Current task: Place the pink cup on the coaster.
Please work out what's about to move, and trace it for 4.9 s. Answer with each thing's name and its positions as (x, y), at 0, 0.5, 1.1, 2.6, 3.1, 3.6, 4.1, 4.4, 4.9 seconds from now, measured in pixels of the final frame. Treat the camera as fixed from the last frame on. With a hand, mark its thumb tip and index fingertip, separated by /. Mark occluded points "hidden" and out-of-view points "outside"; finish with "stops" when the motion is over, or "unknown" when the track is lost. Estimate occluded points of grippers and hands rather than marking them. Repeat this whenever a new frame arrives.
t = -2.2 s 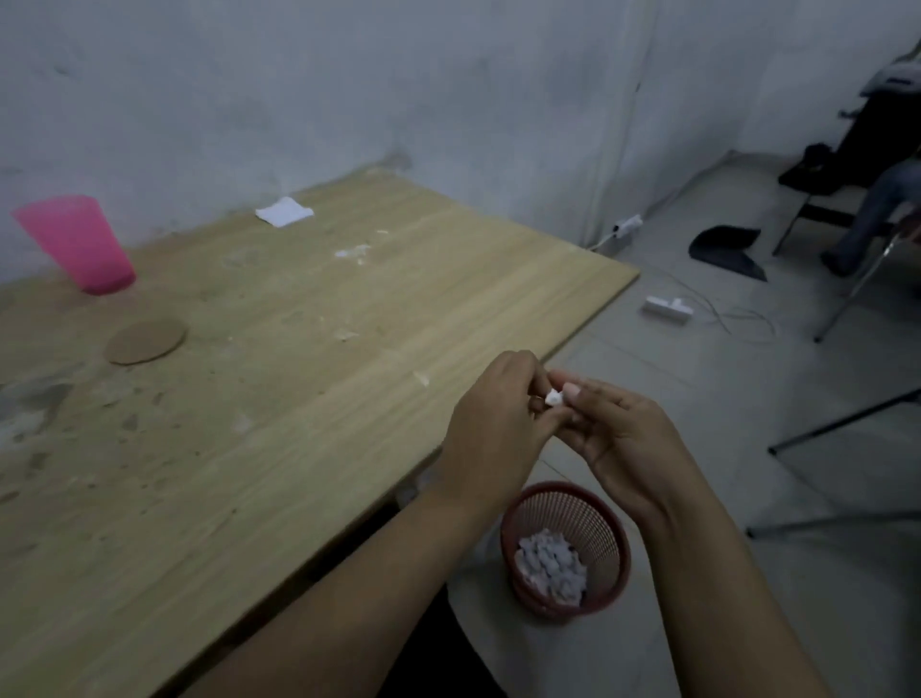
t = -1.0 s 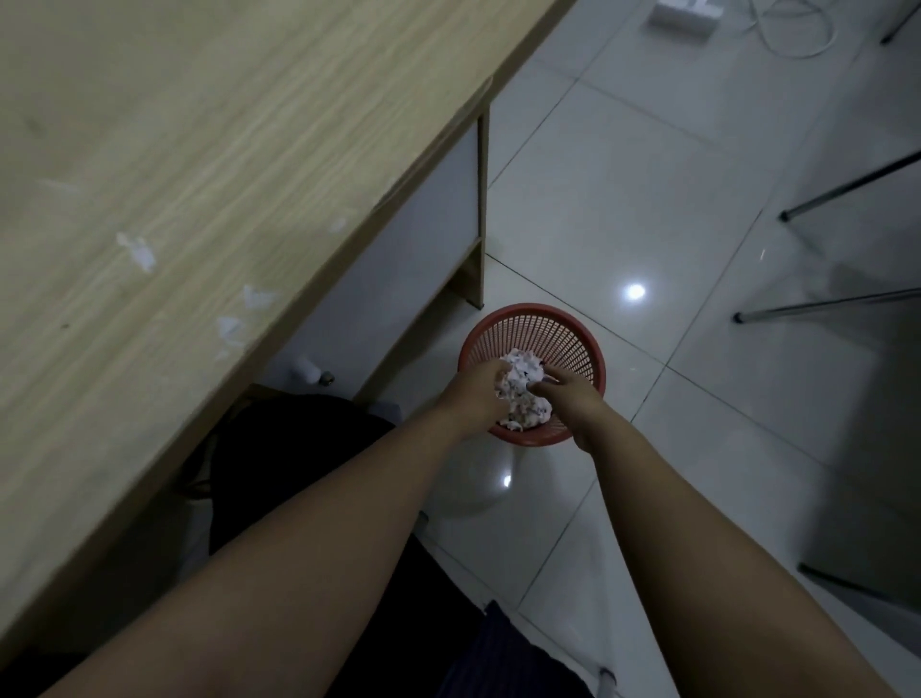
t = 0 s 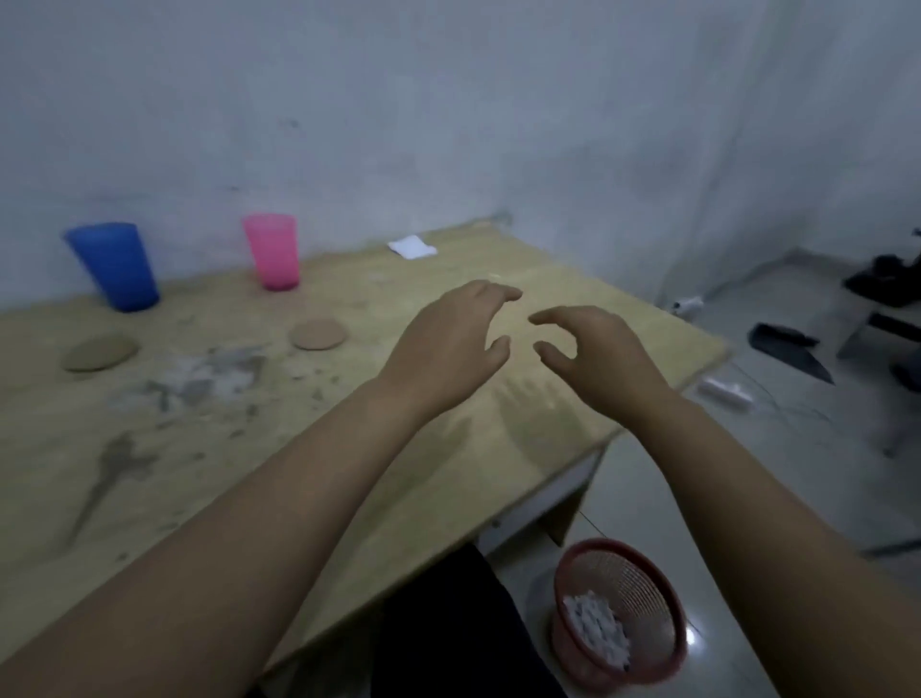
pink plastic cup: (273, 252) (273, 252) (273, 252) (270, 244) (304, 232) (316, 235) (313, 233) (283, 228) (265, 242)
round cardboard coaster: (318, 334) (318, 334) (316, 333) (264, 312) (263, 312) (266, 274) (274, 282) stops
left hand: (507, 335)/(519, 288) (284, 319)/(290, 284) (336, 338)/(301, 301) (282, 312)/(223, 277) (282, 311)/(221, 276) (285, 276)/(224, 238) (290, 285)/(234, 254) (272, 286)/(237, 268) (269, 285)/(237, 267)
right hand: (535, 345)/(530, 318) (315, 320)/(302, 298) (335, 326)/(323, 308) (251, 269)/(296, 225) (286, 253)/(309, 226) (295, 254)/(321, 227) (296, 251)/(322, 229) (264, 253)/(286, 222) (252, 267)/(273, 239)

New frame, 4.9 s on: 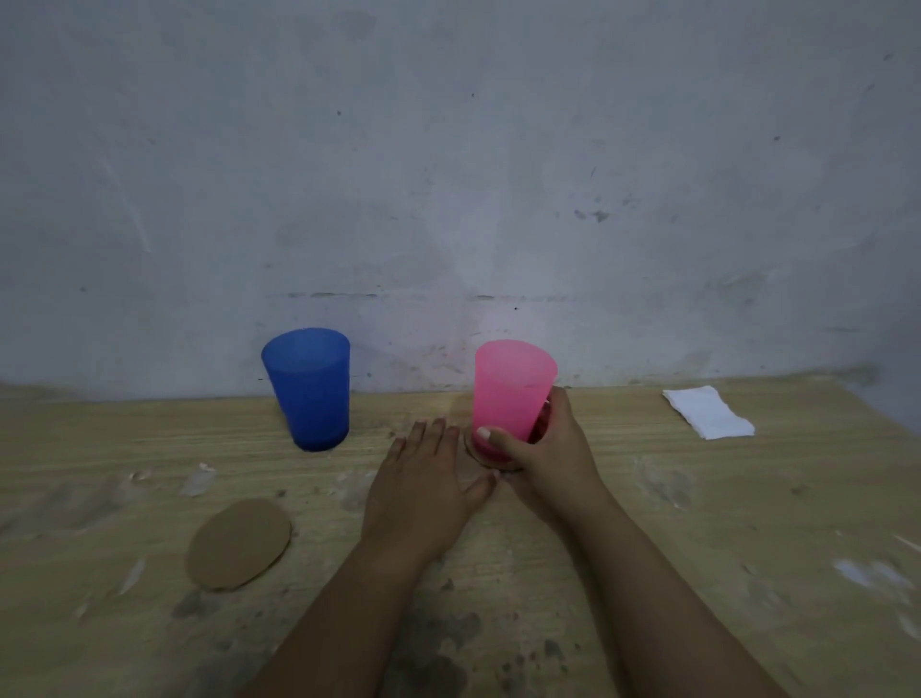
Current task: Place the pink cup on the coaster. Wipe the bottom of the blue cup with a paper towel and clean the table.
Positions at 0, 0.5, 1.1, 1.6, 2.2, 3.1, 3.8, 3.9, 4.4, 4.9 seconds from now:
white paper towel: (708, 412) (708, 412) (708, 412) (708, 404) (706, 407) (713, 413) (701, 429) (682, 454) (424, 450) (389, 399)
left hand: (495, 460)/(456, 406) (480, 470)/(468, 450) (684, 452)/(689, 427) (722, 428)/(719, 415) (698, 430)/(706, 444) (712, 409)/(715, 419) (671, 409)/(680, 396) (649, 433)/(664, 411) (326, 443)/(332, 429) (301, 419)/(275, 377)
right hand: (481, 432)/(520, 386) (508, 449)/(559, 385) (728, 452)/(715, 419) (750, 440)/(726, 425) (745, 439)/(723, 424) (735, 422)/(716, 413) (709, 433)/(707, 410) (685, 451)/(675, 428) (443, 457)/(430, 445) (407, 425)/(396, 443)

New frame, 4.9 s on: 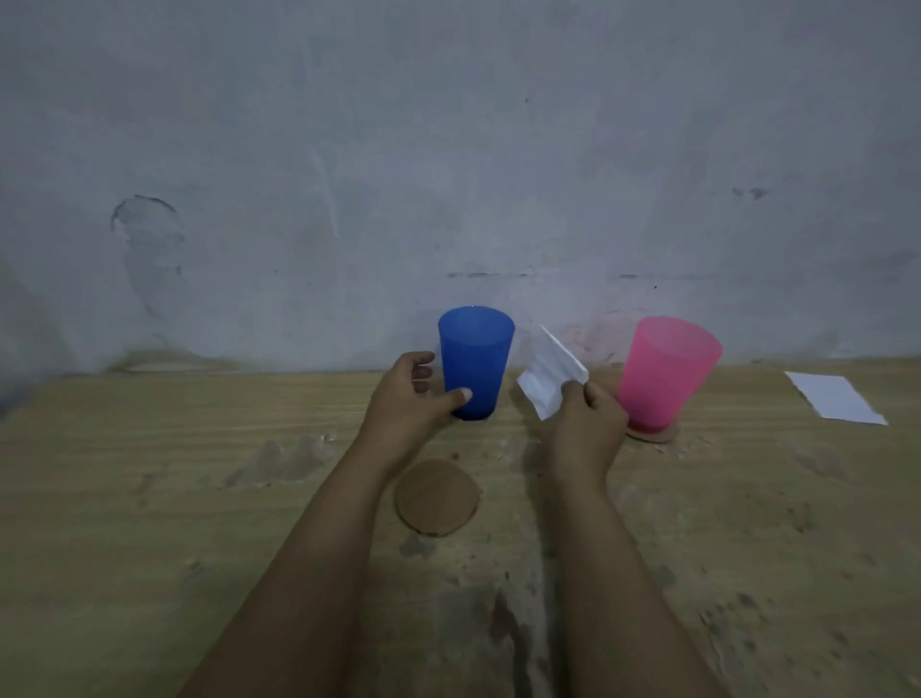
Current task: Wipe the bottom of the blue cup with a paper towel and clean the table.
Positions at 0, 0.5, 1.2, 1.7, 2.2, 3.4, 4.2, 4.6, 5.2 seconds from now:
blue plastic cup: (475, 361) (476, 360) (472, 328) (480, 335) (465, 328) (466, 331) (462, 329) (410, 333) (379, 358)
white paper towel: (551, 373) (527, 379) (495, 390) (497, 396) (494, 395) (495, 395) (502, 388) (501, 383) (494, 371)
left hand: (471, 390)/(434, 352) (490, 383)/(455, 342) (497, 356)/(457, 325) (501, 365)/(461, 328) (489, 361)/(448, 327) (491, 362)/(452, 331) (489, 364)/(448, 330) (430, 362)/(389, 325) (393, 389)/(329, 347)
right hand: (568, 397)/(572, 412) (551, 390)/(533, 380) (502, 397)/(489, 366) (523, 374)/(495, 357) (518, 380)/(492, 364) (518, 379)/(491, 361) (521, 378)/(494, 362) (524, 377)/(510, 366) (522, 365)/(503, 355)

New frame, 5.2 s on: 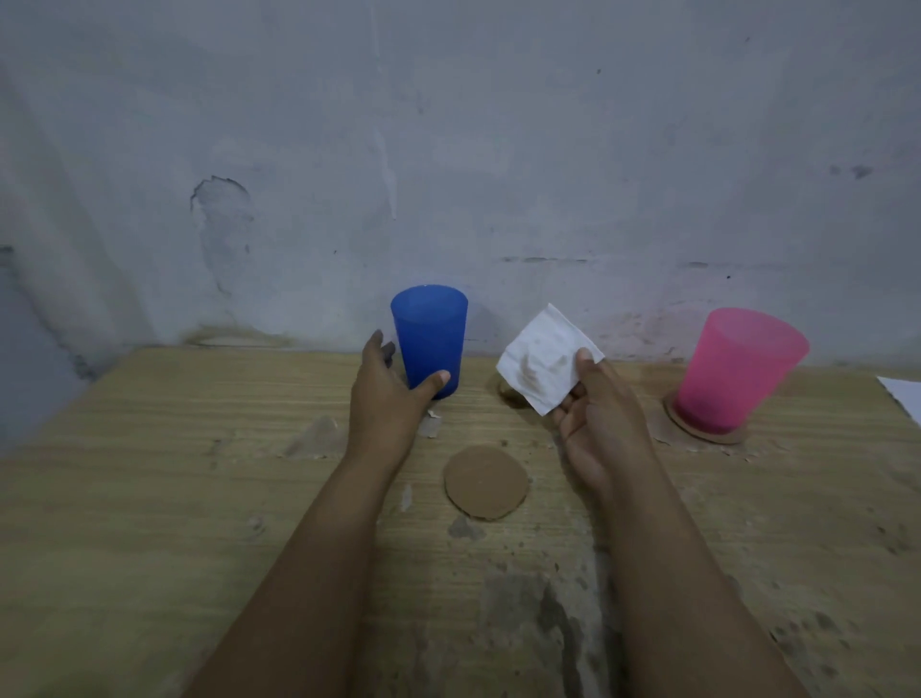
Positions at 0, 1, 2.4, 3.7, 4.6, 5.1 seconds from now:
white paper towel: (547, 358) (512, 386) (566, 376) (536, 366) (509, 378) (510, 396)
left hand: (444, 371)/(382, 327) (477, 374)/(480, 365) (493, 398)/(503, 378) (483, 407)/(496, 392) (478, 403)/(489, 409) (475, 397)/(477, 424)
right hand: (578, 353)/(558, 342) (530, 387)/(521, 360) (569, 383)/(565, 374) (550, 369)/(544, 364) (527, 404)/(501, 378) (527, 411)/(505, 389)

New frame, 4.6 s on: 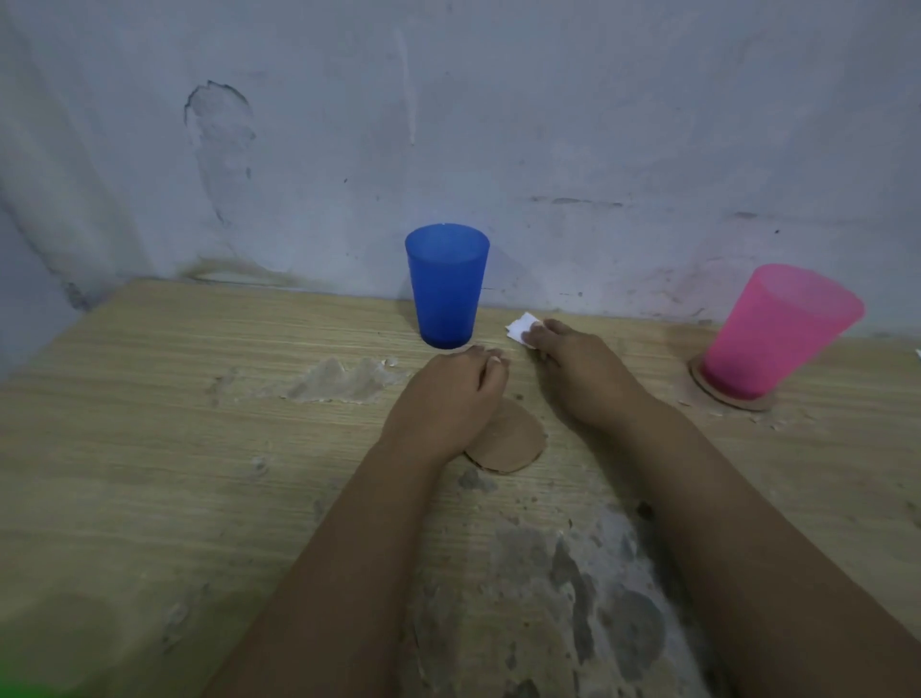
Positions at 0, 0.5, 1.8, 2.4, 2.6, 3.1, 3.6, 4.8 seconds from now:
white paper towel: (527, 331) (528, 349) (544, 327) (542, 333) (513, 332) (540, 345) (536, 349) (495, 333)
left hand: (494, 354)/(504, 362) (492, 347)/(490, 377) (502, 356)/(506, 344) (501, 350)/(506, 341) (499, 350)/(507, 348) (500, 347)/(505, 334) (499, 347)/(506, 340) (491, 343)/(482, 384)
right hand: (544, 359)/(518, 330) (545, 366)/(522, 342) (544, 350)/(534, 334) (551, 338)/(548, 346) (515, 352)/(504, 340) (545, 350)/(542, 352) (538, 369)/(532, 365) (517, 343)/(488, 331)

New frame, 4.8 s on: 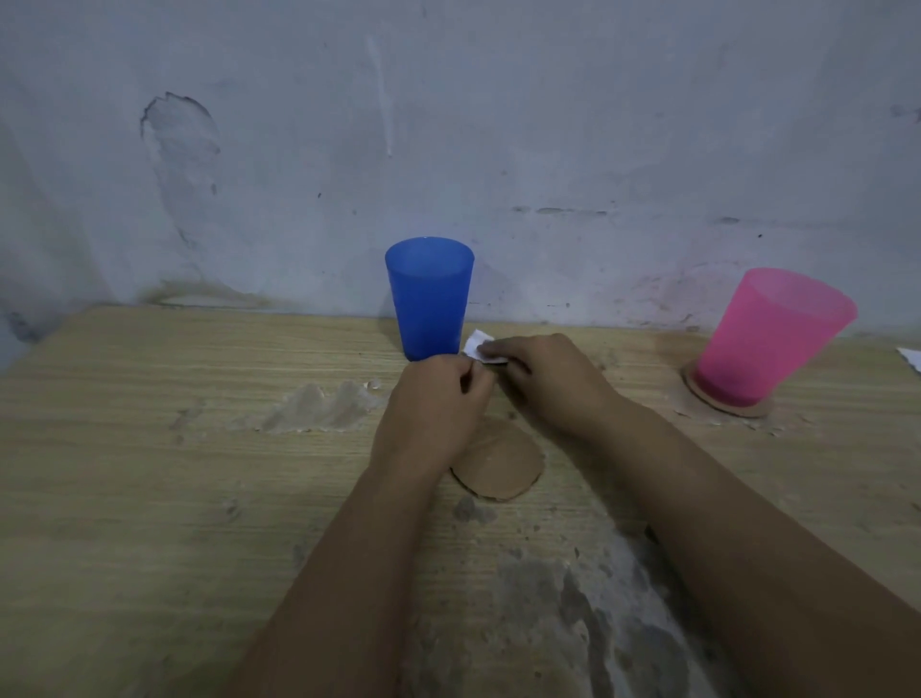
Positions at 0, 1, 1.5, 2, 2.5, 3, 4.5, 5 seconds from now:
white paper towel: (484, 348) (533, 355) (545, 338) (532, 353) (522, 365) (544, 352) (539, 366) (576, 371)
left hand: (481, 359)/(473, 403) (481, 348)/(484, 379) (482, 349)/(484, 379) (482, 351)/(486, 379) (482, 351)/(486, 377) (483, 343)/(499, 333) (504, 359)/(529, 341) (473, 362)/(498, 334)
right hand: (507, 358)/(476, 347) (553, 392)/(522, 353) (537, 373)/(534, 339) (535, 396)/(527, 353) (539, 394)/(512, 371) (568, 365)/(534, 343) (547, 350)/(538, 344) (588, 372)/(568, 362)

